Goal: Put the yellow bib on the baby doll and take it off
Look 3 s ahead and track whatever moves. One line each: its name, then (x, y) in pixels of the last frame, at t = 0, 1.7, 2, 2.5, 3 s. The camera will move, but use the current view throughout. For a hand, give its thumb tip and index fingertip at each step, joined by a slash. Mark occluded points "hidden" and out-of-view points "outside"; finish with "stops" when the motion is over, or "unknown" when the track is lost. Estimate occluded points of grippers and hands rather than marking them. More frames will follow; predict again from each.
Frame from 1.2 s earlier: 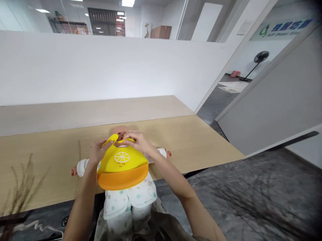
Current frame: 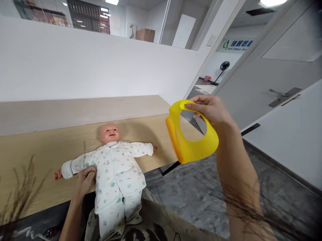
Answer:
yellow bib with orange pocket: (190, 133) (165, 133) stops
right hand: (181, 105)/(186, 105) (178, 138)/(185, 135) (178, 136)/(187, 133) (182, 133)/(185, 133) (188, 142)/(188, 140)

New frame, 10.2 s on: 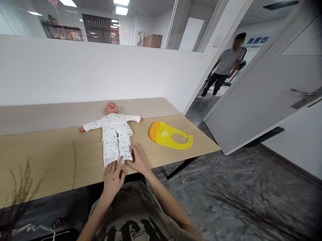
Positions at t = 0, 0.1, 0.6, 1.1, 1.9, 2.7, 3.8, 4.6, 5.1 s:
right hand: (128, 160)/(129, 146) (128, 160)/(128, 146) (129, 159)/(126, 148) (130, 158)/(124, 151) (131, 161)/(126, 151) (126, 160)/(121, 153) (127, 160)/(121, 155) (166, 146)/(164, 144) (176, 143)/(176, 141)

